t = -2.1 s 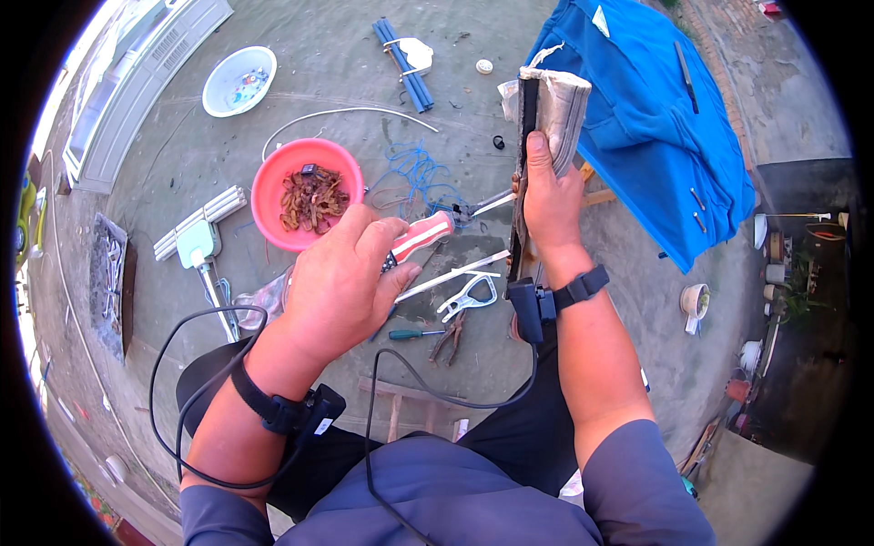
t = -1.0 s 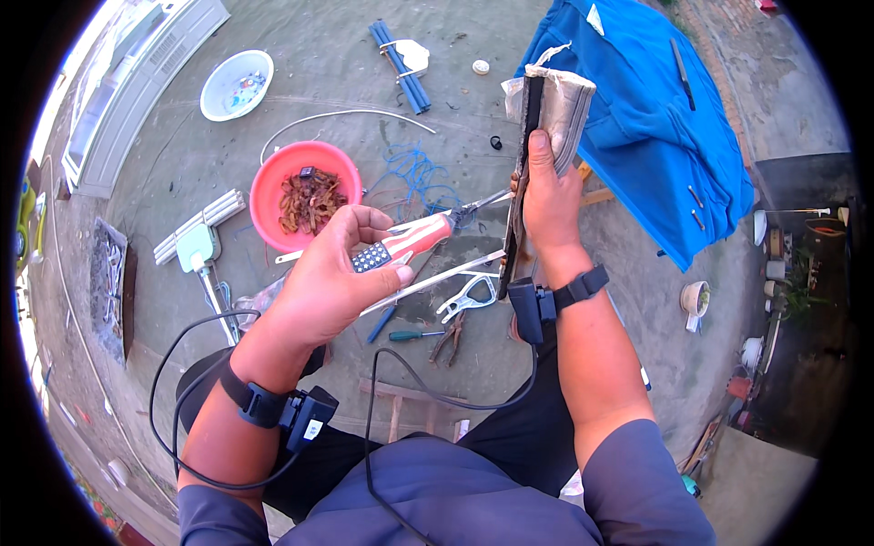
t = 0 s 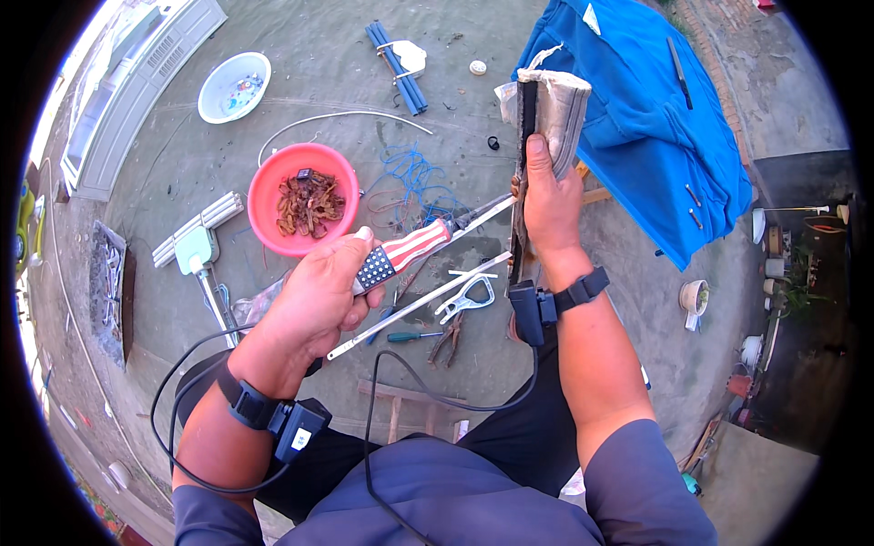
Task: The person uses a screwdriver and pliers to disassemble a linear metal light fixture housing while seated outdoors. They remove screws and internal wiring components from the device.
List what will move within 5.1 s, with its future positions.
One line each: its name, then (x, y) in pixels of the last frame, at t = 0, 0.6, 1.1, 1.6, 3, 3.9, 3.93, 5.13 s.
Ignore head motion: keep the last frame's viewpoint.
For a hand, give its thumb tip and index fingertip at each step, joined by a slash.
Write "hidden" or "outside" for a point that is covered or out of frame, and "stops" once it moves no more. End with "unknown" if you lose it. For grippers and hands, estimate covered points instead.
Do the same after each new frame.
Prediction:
screwdriver with American flag handle: (432, 236) (422, 218) (431, 228) (423, 218) (424, 224) (428, 228) (429, 227) (422, 225)
left hand: (366, 229)/(387, 258) (376, 252)/(365, 217) (359, 221)/(384, 241) (377, 252)/(366, 217) (384, 240)/(363, 226) (372, 226)/(378, 241) (373, 228)/(377, 238) (387, 243)/(370, 212)

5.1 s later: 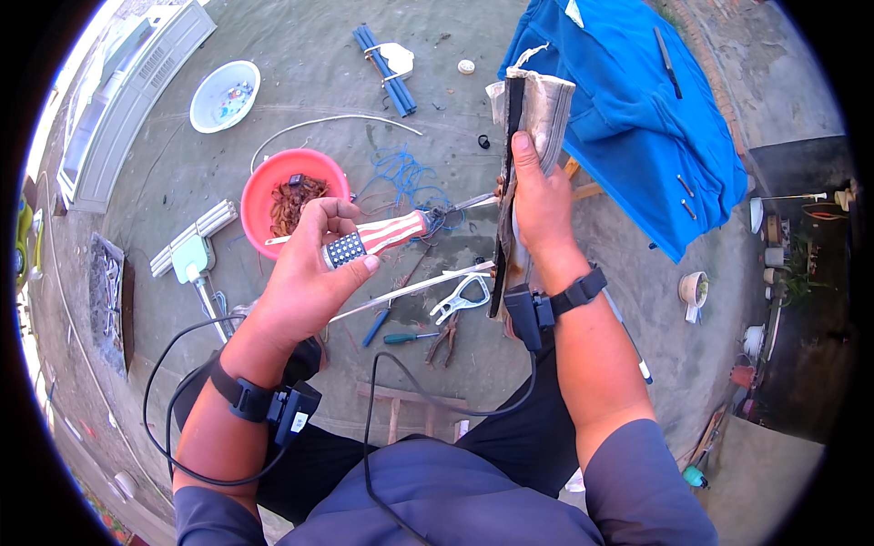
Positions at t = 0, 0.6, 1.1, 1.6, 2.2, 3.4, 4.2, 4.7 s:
screwdriver with American flag handle: (407, 227) (406, 220) (407, 219) (408, 225) (406, 223) (417, 222) (422, 229) (424, 233)
rusty metal housing with fabric cover and white strips: (520, 191) (519, 190) (521, 189) (521, 189) (524, 190) (442, 223) stops
left hand: (373, 245)/(355, 215) (363, 237)/(354, 213) (351, 230)/(350, 214) (338, 214)/(357, 231) (348, 226)/(354, 227) (411, 248)/(395, 226) (411, 251)/(400, 223) (413, 251)/(407, 227)
right hand: (522, 133)/(505, 152) (520, 134)/(503, 153) (524, 132)/(505, 152) (520, 134)/(503, 151) (529, 131)/(505, 153) (432, 184)/(426, 206) (432, 183)/(423, 203) (428, 186)/(423, 211)

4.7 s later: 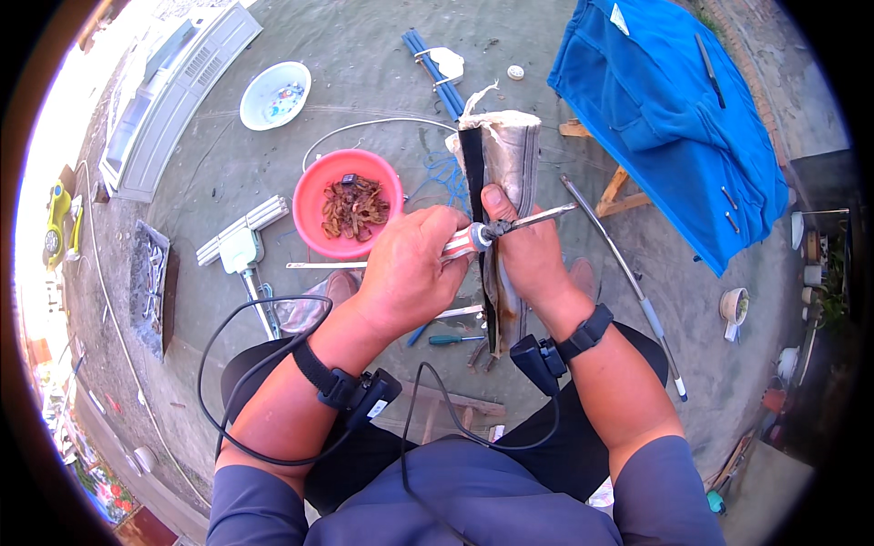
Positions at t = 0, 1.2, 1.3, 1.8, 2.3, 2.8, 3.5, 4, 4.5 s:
screwdriver with American flag handle: (479, 236) (487, 238) (483, 234) (432, 205) (343, 187) (290, 175) (421, 254) (432, 257) (435, 249)
rusty metal housing with fabric cover and white strips: (497, 231) (503, 233) (501, 232) (517, 227) (523, 229) (532, 225) (544, 218) stops
left hand: (467, 253)/(463, 229) (472, 258)/(468, 230) (472, 257)/(466, 230) (441, 242)/(432, 224) (365, 221)/(358, 200) (312, 211)/(293, 181) (393, 294)/(407, 249) (399, 294)/(417, 253) (404, 284)/(422, 250)
right hand: (485, 190)/(477, 215) (494, 192)/(481, 217) (495, 192)/(481, 216) (512, 183)/(490, 198) (514, 186)/(500, 191) (526, 180)/(513, 182) (542, 171)/(527, 185) stops

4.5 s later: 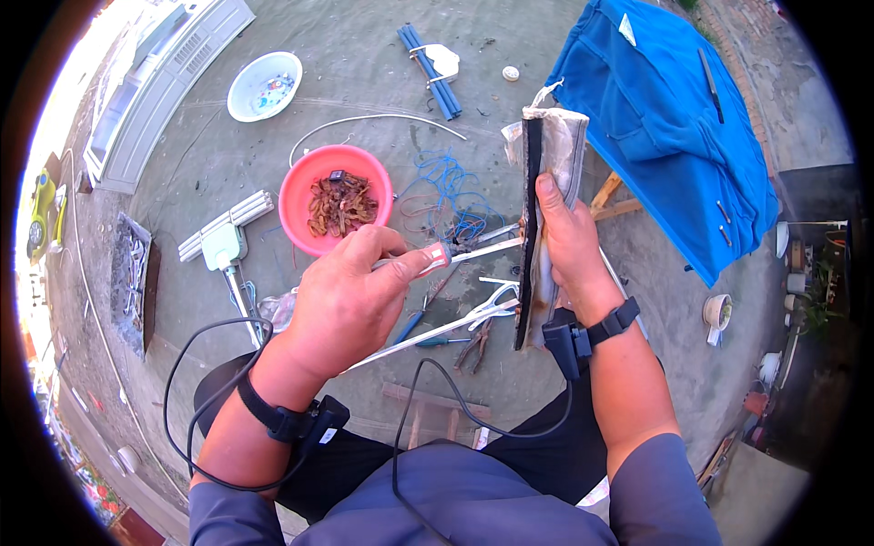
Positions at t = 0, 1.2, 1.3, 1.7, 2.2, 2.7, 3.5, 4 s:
screwdriver with American flag handle: (434, 255) (432, 234) (432, 235) (436, 230) (440, 229) stops
left hand: (399, 290)/(421, 257) (388, 245)/(372, 224) (385, 237)/(371, 217) (384, 239)/(373, 220) (380, 236)/(368, 211) (380, 229)/(365, 201) (380, 222)/(368, 203) (382, 216)/(374, 194)
right hand: (549, 174)/(525, 197) (553, 171)/(528, 178) (554, 171)/(529, 178) (563, 167)/(536, 174) stops

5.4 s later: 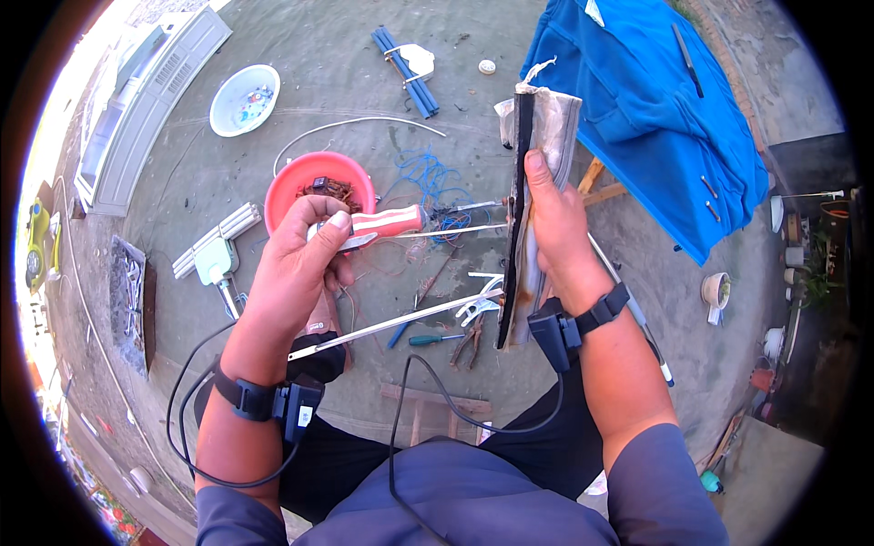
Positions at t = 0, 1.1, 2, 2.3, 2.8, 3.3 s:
screwdriver with American flag handle: (407, 218) (410, 228) (413, 207) (420, 204) (417, 196) (399, 188)
rusty metal housing with fabric cover and white strips: (530, 213) (534, 210) (491, 224) (493, 221) stops
left hand: (348, 226)/(343, 210) (352, 229)/(356, 218) (452, 262)/(434, 240) (463, 255)/(446, 236) (466, 251)/(445, 232) (446, 243)/(428, 222)
right hand: (540, 144)/(513, 166) (545, 144)/(517, 166) (488, 182)/(461, 193) (491, 182)/(465, 187) (485, 185)/(462, 197) (495, 177)/(468, 189)

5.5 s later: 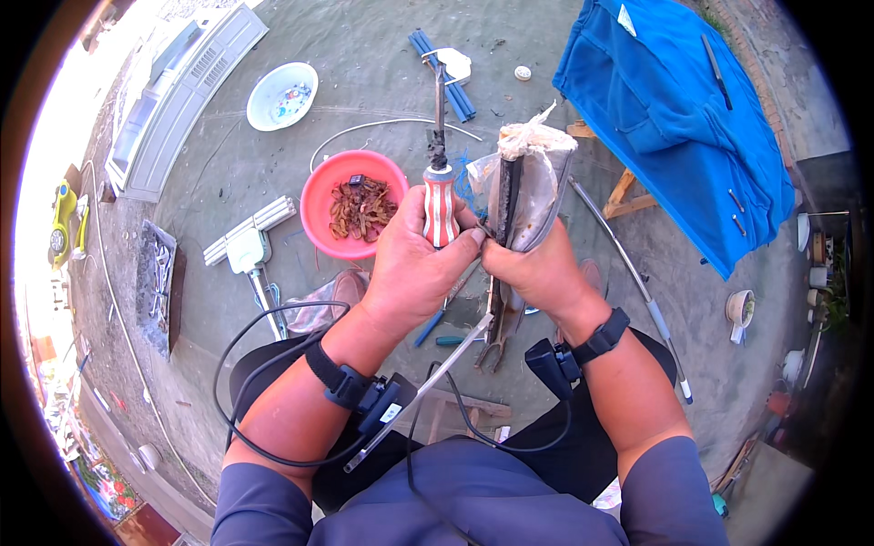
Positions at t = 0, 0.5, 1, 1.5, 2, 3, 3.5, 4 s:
screwdriver with American flag handle: (438, 179) (439, 180) (440, 184) (447, 191) (439, 204) (459, 257) (455, 258) (455, 263)
rusty metal housing with fabric cover and white strips: (515, 231) (506, 233) (507, 234) (505, 237) (535, 227) (551, 222) stops
left hand: (479, 233)/(459, 209) (470, 234)/(457, 209) (475, 239)/(461, 215) (472, 242)/(458, 218) (448, 254)/(433, 217) (445, 297)/(439, 257) (447, 290)/(446, 257) (448, 286)/(450, 270)
right hand: (482, 243)/(476, 218) (475, 243)/(471, 219) (478, 246)/(474, 221) (476, 249)/(471, 224) (511, 228)/(511, 218) (532, 210)/(532, 202) (530, 213)/(529, 203) (526, 219)/(526, 205)

